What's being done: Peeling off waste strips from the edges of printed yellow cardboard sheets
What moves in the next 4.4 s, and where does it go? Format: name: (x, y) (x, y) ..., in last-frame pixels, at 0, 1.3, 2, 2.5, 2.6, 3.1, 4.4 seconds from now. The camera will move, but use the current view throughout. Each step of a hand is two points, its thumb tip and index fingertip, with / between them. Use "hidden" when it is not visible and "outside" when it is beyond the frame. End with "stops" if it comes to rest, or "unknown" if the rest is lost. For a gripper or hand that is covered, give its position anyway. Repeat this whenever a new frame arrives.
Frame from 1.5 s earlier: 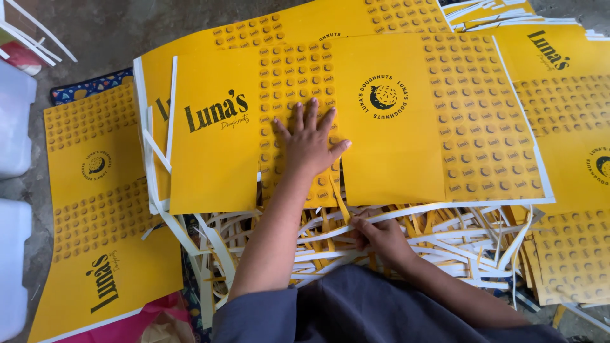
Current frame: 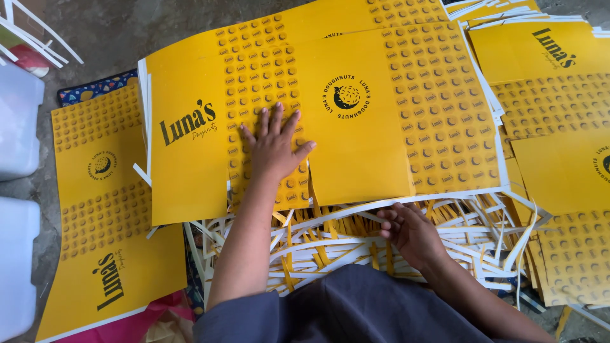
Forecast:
yellow printed cardboard sheet: (315, 124) (313, 124) (315, 128) (318, 134) (319, 135) (323, 143) (320, 146)
long white waste strip with yellow tabs: (419, 198) (422, 199) (415, 213) (397, 239) (392, 245) (387, 297) (386, 288)
left hand: (313, 139)/(296, 112) (312, 142)/(296, 115) (311, 148)/(297, 115) (307, 152)/(297, 121) (309, 145)/(296, 122) (319, 142)/(297, 119) (321, 143)/(300, 119)
right hand: (398, 206)/(393, 208) (412, 196)/(403, 206) (453, 213)/(437, 213) (469, 229)/(463, 234) (465, 238)/(462, 248) (459, 299)/(471, 314) (454, 241)/(457, 262)

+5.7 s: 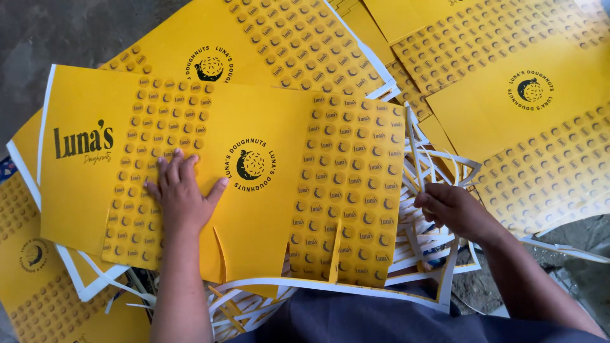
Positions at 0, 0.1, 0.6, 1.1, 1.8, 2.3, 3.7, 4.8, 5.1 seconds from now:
yellow printed cardboard sheet: (219, 178) (219, 176) (219, 179) (209, 165) (199, 150) (263, 131) (504, 95) hidden hidden
long white waste strip with yellow tabs: (362, 291) (362, 289) (359, 286) (349, 267) (346, 263) hidden hidden hidden hidden
left hand: (224, 181)/(195, 158) (224, 180)/(194, 157) (224, 181)/(194, 159) (218, 160)/(184, 147) (209, 142)/(177, 137) (262, 149)/(247, 129) (288, 239)/(278, 219) (149, 257)/(130, 244) (142, 254)/(132, 248)
right hand: (414, 194)/(418, 210) (412, 186)/(405, 196) (410, 109)/(405, 116) (417, 159)/(421, 148) (395, 185)/(414, 156) (436, 163)/(436, 161) (546, 180)/(544, 184) (167, 190)/(150, 172) (181, 188)/(166, 165)

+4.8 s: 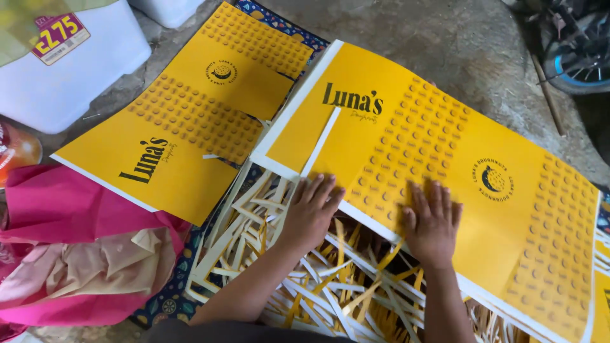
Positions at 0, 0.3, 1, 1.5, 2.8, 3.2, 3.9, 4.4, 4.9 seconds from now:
yellow printed cardboard sheet: (450, 186) (450, 186) (449, 184) (448, 182) (447, 180) (449, 183) (452, 194) (486, 229) (508, 240)
long white waste strip with yellow tabs: (453, 277) (453, 277) (460, 282) (455, 275) (465, 282) (456, 275) (424, 258) (457, 318) (503, 336)
left hand: (331, 208)/(343, 191) (334, 203)/(339, 194) (324, 209)/(335, 193) (316, 202)/(334, 194) (350, 187)/(347, 189) (333, 189)/(334, 171) (272, 187)/(281, 180) (314, 215)/(316, 223) (339, 211)/(338, 204)
right hand: (414, 209)/(422, 188) (404, 210)/(413, 186) (402, 214)/(410, 188) (378, 231)/(388, 194) (379, 235)/(384, 199) (384, 226)/(378, 206) (432, 259)/(427, 247) (454, 296)/(450, 274) (413, 232)/(415, 212)

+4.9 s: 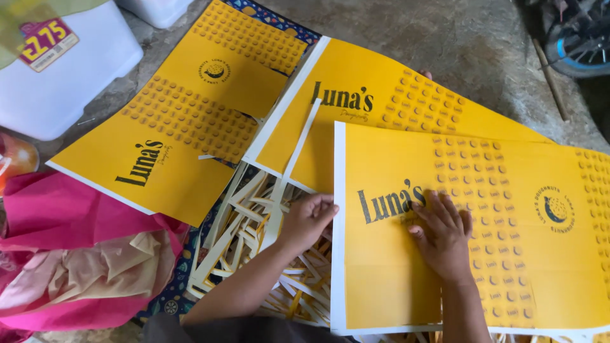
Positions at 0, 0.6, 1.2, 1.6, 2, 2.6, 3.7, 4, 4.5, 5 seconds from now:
yellow printed cardboard sheet: (510, 233) (515, 235) (513, 230) (506, 229) (508, 235) (507, 238) (522, 257) (530, 277) stops
long white waste strip with yellow tabs: (505, 331) (511, 334) (515, 330) (510, 328) (510, 335) (508, 339) outside outside outside outside
left hand: (336, 209)/(336, 202) (342, 145)/(341, 148) (333, 146)/(336, 149) (325, 144)/(330, 148) (312, 137)/(317, 138) (324, 220)/(321, 226) (311, 266)/(302, 244) (307, 273)/(302, 243) (376, 250)/(385, 231) (392, 239)/(396, 209)
right hand: (413, 228)/(414, 208) (412, 229)/(418, 208) (409, 225)/(415, 207) (404, 221)/(409, 205) (405, 215)/(411, 201) (405, 215)/(409, 202) (419, 204)/(424, 191) (397, 298)/(377, 284) (382, 298)/(367, 307) (379, 307)/(368, 315)

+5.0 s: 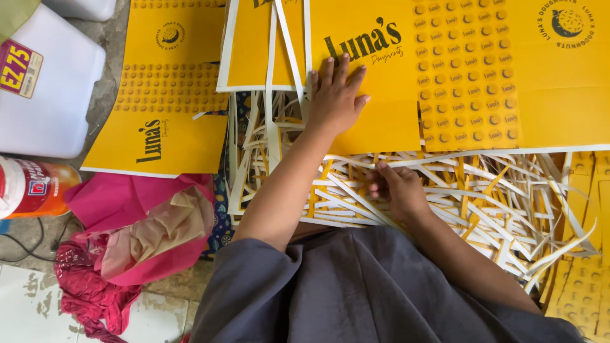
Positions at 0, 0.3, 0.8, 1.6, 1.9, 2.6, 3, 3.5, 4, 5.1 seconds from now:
yellow printed cardboard sheet: (513, 59) (517, 59) (492, 68) (465, 58) (468, 59) (470, 62) (459, 66) (404, 82) (401, 63) (396, 57)
long white waste strip with yellow tabs: (496, 152) (500, 153) (493, 164) (471, 149) (477, 149) (473, 158) (466, 177) (446, 193) (454, 180) (446, 202)
left hand: (368, 96)/(363, 66) (366, 93)/(362, 63) (339, 92)/(339, 64) (394, 92)/(385, 55) (405, 104)/(403, 78) (401, 95)/(400, 64) (378, 94)/(386, 68) (362, 83)/(369, 56) (441, 86)/(443, 53) (419, 87)/(429, 53)
right hand: (381, 163)/(374, 174) (382, 167)/(374, 180) (413, 161)/(412, 169) (451, 154)/(443, 157) (462, 148)/(449, 153) (447, 154)/(442, 164) (432, 189)/(428, 200) (467, 207)/(446, 199) (453, 190)/(441, 186) (536, 221)/(505, 216)

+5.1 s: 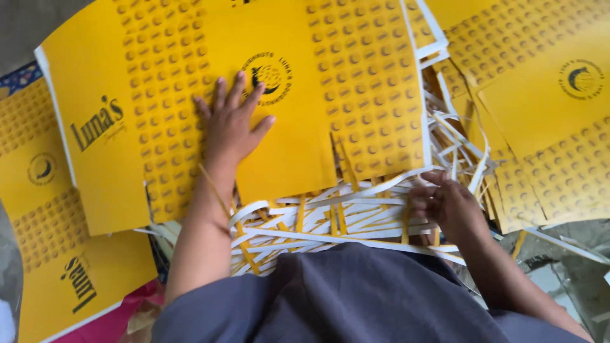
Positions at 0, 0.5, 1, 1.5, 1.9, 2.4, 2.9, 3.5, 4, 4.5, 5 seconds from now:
yellow printed cardboard sheet: (234, 105) (236, 105) (238, 107) (235, 107) (240, 107) (240, 104) (244, 108) (245, 109) (240, 94) (241, 90) (429, 45)
long white waste strip with yellow tabs: (367, 192) (361, 197) (356, 224) (348, 252) (354, 256) (360, 253) (417, 181) (419, 156) (390, 227) (374, 247) (374, 247)
left hand: (272, 118)/(262, 84) (271, 120)/(261, 86) (270, 128)/(264, 94) (269, 131)/(262, 100) (271, 131)/(263, 100) (273, 136)/(269, 101) (275, 140)/(272, 105) (275, 140)/(272, 105) (276, 119)/(265, 86) (280, 110)/(266, 79) (342, 136)/(348, 99)
right hand: (442, 173)/(420, 177) (427, 175)/(423, 186) (444, 183)/(439, 194) (442, 120)/(421, 121) (424, 134)/(420, 140) (441, 133)/(430, 143) (422, 106)/(422, 115) (427, 73)/(423, 82) (468, 86)/(465, 85) (423, 106)/(432, 92) (582, 158)/(579, 157)

